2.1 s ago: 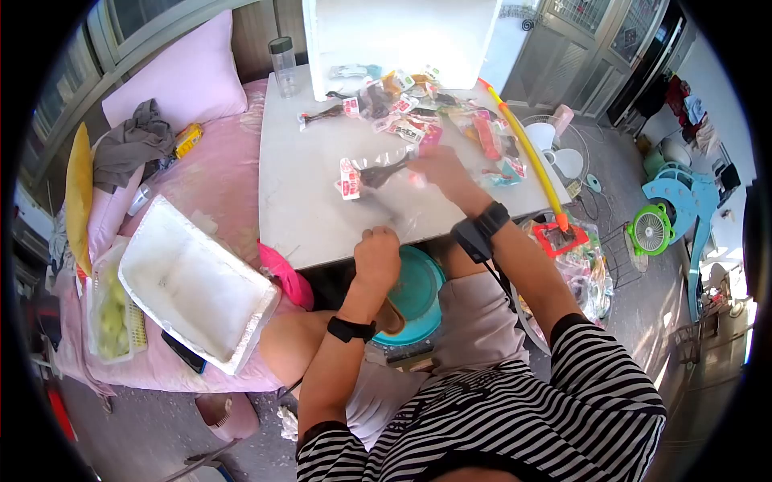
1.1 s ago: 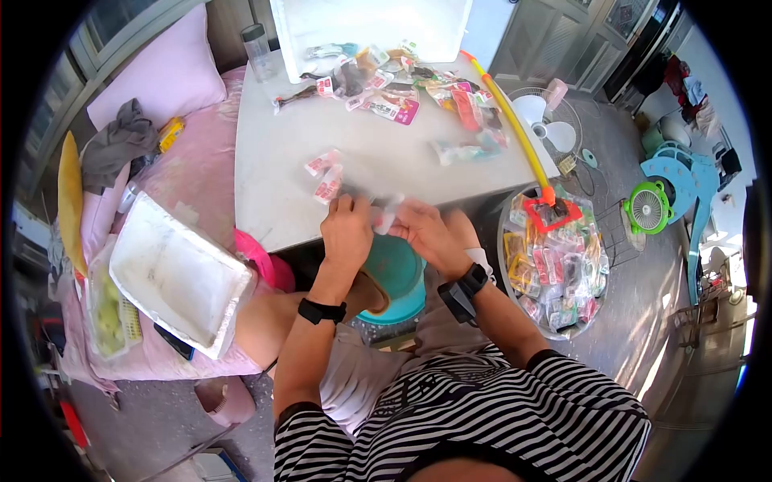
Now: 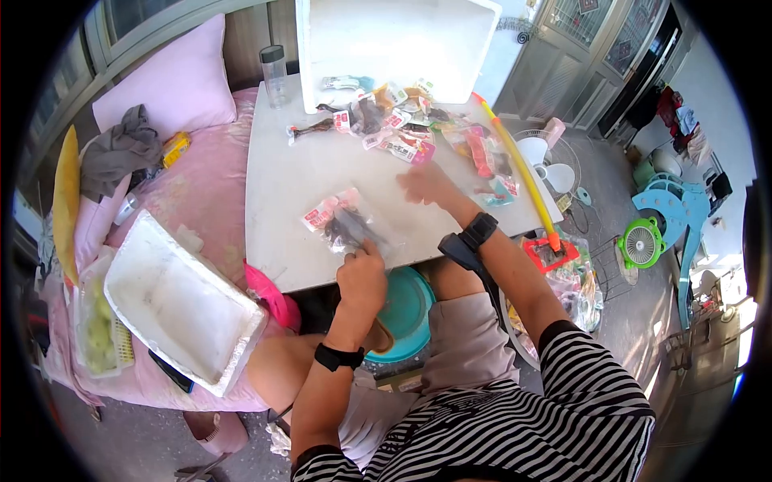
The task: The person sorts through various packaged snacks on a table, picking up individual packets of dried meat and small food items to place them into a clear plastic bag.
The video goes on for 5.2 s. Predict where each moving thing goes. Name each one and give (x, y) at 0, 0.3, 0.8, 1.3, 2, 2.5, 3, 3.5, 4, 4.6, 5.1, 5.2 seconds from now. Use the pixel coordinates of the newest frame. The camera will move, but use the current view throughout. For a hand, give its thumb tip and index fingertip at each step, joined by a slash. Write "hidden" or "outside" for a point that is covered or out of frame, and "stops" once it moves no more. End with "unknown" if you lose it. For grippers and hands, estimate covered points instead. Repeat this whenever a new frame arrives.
dried meat packet with red-white label: (335, 229) (335, 229) (335, 229) (335, 229) (335, 229) (335, 229) (335, 229) (335, 229) (350, 230) stops
dried meat packet with red-white label: (365, 116) (365, 116) (382, 147) (414, 185) (445, 278) (414, 272) (377, 230) (378, 229) (364, 221) stops
left hand: (368, 268)/(366, 244) (369, 271)/(365, 244) (371, 270)/(366, 243) (370, 266)/(367, 244) (381, 255)/(379, 252) (375, 255)/(376, 249) (383, 259)/(387, 250) (384, 259)/(388, 247) (384, 258)/(388, 243) (385, 256)/(387, 241) (391, 272)/(387, 243) (392, 274)/(386, 244)
right hand: (398, 178)/(406, 190) (381, 141)/(383, 143) (411, 153)/(410, 151) (417, 202)/(431, 202) (474, 294)/(477, 295) (443, 285)/(449, 283) (402, 245)/(403, 240) (416, 260)/(411, 270) (395, 237)/(390, 244) (380, 238)/(376, 239) (418, 223)/(420, 229) (398, 222)/(405, 225)

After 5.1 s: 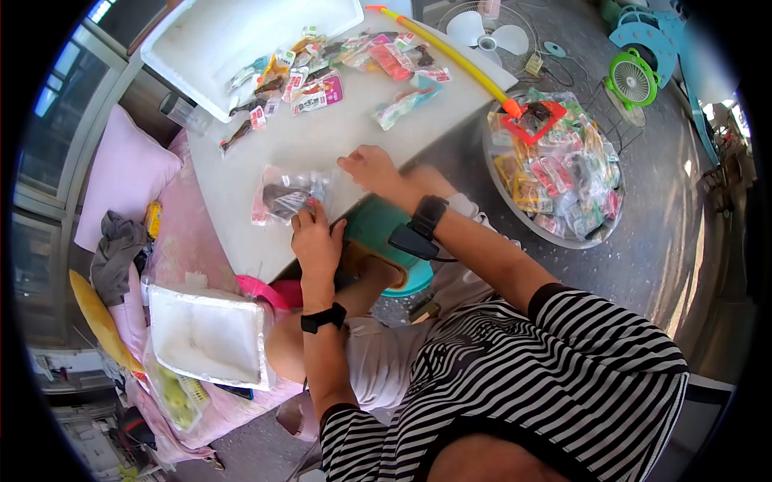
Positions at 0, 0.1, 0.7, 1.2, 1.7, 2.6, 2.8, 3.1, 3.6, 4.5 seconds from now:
clear plastic zip bag: (291, 198) (291, 197) (305, 191) (326, 227) (432, 262) (534, 169) (534, 169) hidden hidden hidden
dried meat packet with red-white label: (285, 208) (285, 208) (296, 198) (317, 238) (427, 277) hidden hidden hidden hidden hidden
dried meat packet with red-white label: (287, 198) (287, 198) (299, 190) (323, 228) (436, 270) hidden hidden hidden hidden hidden
dried meat packet with red-white label: (291, 189) (291, 190) (312, 183) (347, 221) (465, 259) hidden hidden hidden hidden hidden
left hand: (339, 222)/(319, 200) (341, 224)/(319, 201) (337, 218)/(323, 198) (285, 239)/(288, 237) (386, 231)/(393, 233) (376, 225)/(380, 224) (373, 222)/(377, 220) (339, 216)/(345, 210) (246, 232)/(252, 226) (184, 290)/(189, 281)
right hand: (341, 165)/(350, 168) (327, 173)/(340, 170) (336, 177)/(341, 181) (383, 251)/(363, 183) (459, 269)/(453, 253) (506, 201)/(506, 204) (502, 214)/(504, 212) (500, 154)/(493, 159) (299, 242)/(301, 242) (232, 313)/(234, 309)

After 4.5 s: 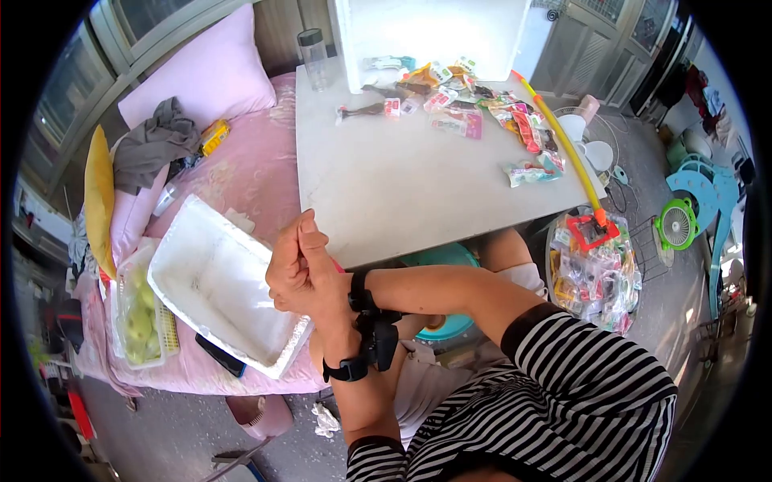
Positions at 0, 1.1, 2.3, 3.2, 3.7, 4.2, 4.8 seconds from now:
clear plastic zip bag: hidden (426, 199) (411, 204) (407, 189) (401, 196) (394, 199) (393, 203)
dried meat packet with red-white label: (370, 110) (370, 110) (370, 110) (370, 110) (370, 110) (366, 112) (459, 168)
left hand: (304, 223)/(312, 217) (422, 220)/(419, 220) (432, 226)/(426, 227) (410, 225)/(411, 214) (420, 236)/(419, 238) (421, 245)/(415, 233) (422, 230)/(418, 238)
right hand: (295, 280)/(298, 276) (445, 207)/(435, 215) (438, 206)/(444, 217) (432, 204)/(436, 199) (422, 137)/(428, 132) (381, 122)/(379, 109) (488, 171)/(481, 167)

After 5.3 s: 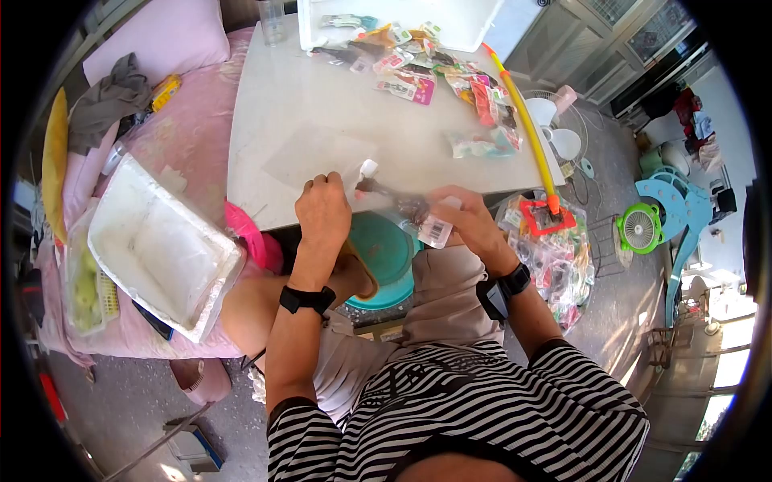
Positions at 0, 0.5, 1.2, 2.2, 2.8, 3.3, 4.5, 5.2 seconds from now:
dried meat packet with red-white label: (405, 205) (351, 163) (321, 153) stops
dried meat packet with red-white label: (341, 54) (341, 54) (341, 54) (334, 73) (417, 198) (390, 202) (412, 197) (407, 206)
left hand: (337, 187)/(334, 188) (352, 191)/(357, 179) (328, 194)/(329, 185) (330, 204)/(327, 190) (328, 193)/(326, 195) (330, 191)/(327, 193) (336, 197)/(333, 202) (313, 162)/(309, 166)
right hand: (435, 208)/(429, 200) (398, 188)/(389, 181) (377, 170)/(369, 174) (344, 85)/(350, 78) (444, 198)/(435, 200) (418, 204)/(405, 204) (440, 207)/(434, 208) (442, 219)/(431, 198)

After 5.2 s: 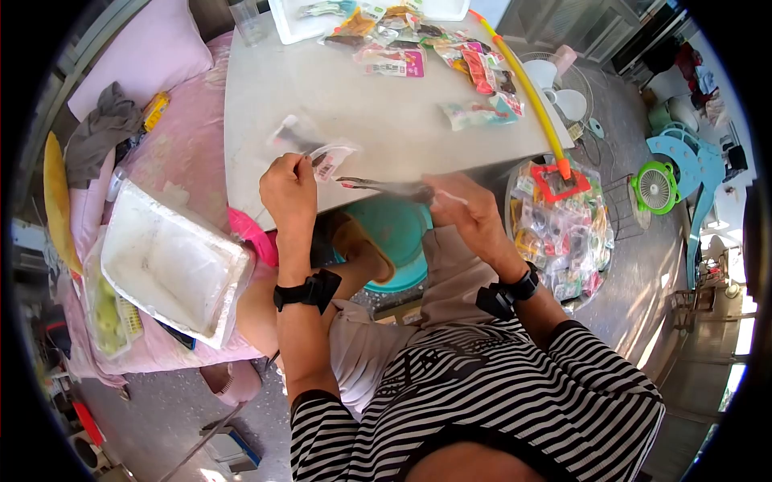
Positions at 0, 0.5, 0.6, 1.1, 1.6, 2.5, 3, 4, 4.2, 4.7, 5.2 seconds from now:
clear plastic zip bag: (309, 149) (305, 148) (304, 149) (310, 151) (307, 151) (291, 161) (293, 162) (289, 159) (289, 161) (293, 161) (297, 161)
dried meat packet with red-white label: (309, 145) (306, 145) (306, 147) (311, 149) (307, 149) (276, 172) stops
dried meat packet with red-white label: (404, 189) (365, 177) (368, 185) (387, 181) (380, 180) (290, 151) stops
dried meat packet with red-white label: (349, 41) (349, 41) (349, 41) (349, 41) (349, 41) (349, 41) (349, 40) (352, 87) (354, 87) (398, 120) (380, 192)
left hand: (303, 157)/(300, 162) (306, 162)/(304, 166) (308, 168)/(306, 172) (319, 173)/(314, 178) (329, 176)/(327, 178) (321, 181)/(319, 179) (322, 191)/(322, 185) (319, 186)/(320, 183) (321, 187)/(317, 186) stops
right hand: (442, 199)/(428, 178) (416, 191)/(390, 172) (406, 198)/(391, 178) (432, 187)/(414, 185) (409, 194)/(400, 190) (333, 182)/(344, 195) (369, 42)/(376, 41) (370, 108)/(387, 93) (365, 111)/(388, 92) (419, 143)/(419, 131) (413, 197)/(401, 184)

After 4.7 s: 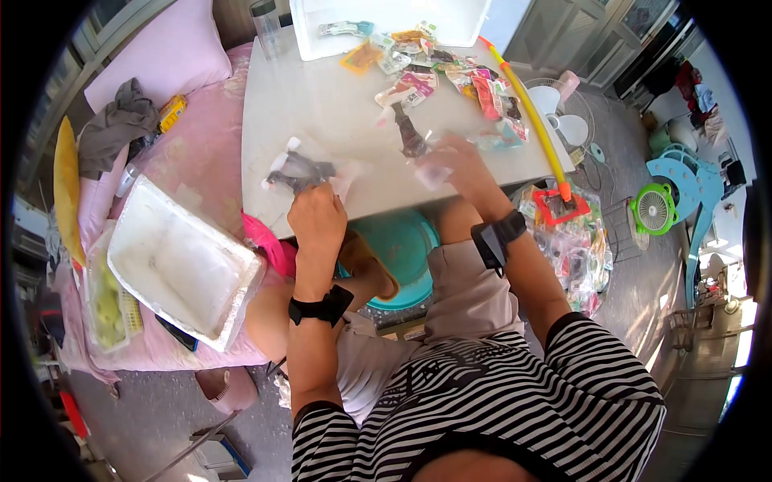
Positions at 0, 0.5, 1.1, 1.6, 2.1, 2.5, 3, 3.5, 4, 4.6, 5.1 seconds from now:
clear plastic zip bag: (310, 174) (314, 174) (309, 170) (301, 172) (298, 171) (325, 162) (387, 243) (553, 230) (553, 251) hidden hidden
dried meat packet with red-white label: (294, 183) (294, 183) (294, 183) (294, 183) (286, 185) (306, 179) (442, 194) (563, 218) hidden hidden hidden
dried meat packet with red-white label: (316, 167) (316, 167) (316, 167) (316, 167) (294, 170) (321, 163) (460, 200) (572, 241) hidden hidden hidden
dried meat packet with red-white label: (413, 141) (396, 207) (326, 165) (302, 160) (303, 161) (334, 153) (475, 207) (585, 262) hidden hidden hidden
left hand: (330, 196)/(327, 199) (334, 198)/(331, 199) (340, 198)/(338, 199) (334, 198)/(334, 196) (342, 217)/(322, 195) (346, 191)/(338, 161) (399, 236)/(407, 225) (410, 229)/(414, 216) (399, 216)/(396, 209) (367, 201)/(362, 196) (256, 185)/(253, 188)
right hand: (432, 163)/(433, 152) (425, 213)/(415, 200) (357, 177)/(346, 173) (341, 172)/(337, 180) (357, 140)/(359, 145) (367, 138)/(363, 135) (427, 257)/(441, 241) (597, 255)/(583, 251) (539, 292)/(540, 294) (536, 218)/(526, 217) (364, 207)/(360, 195)

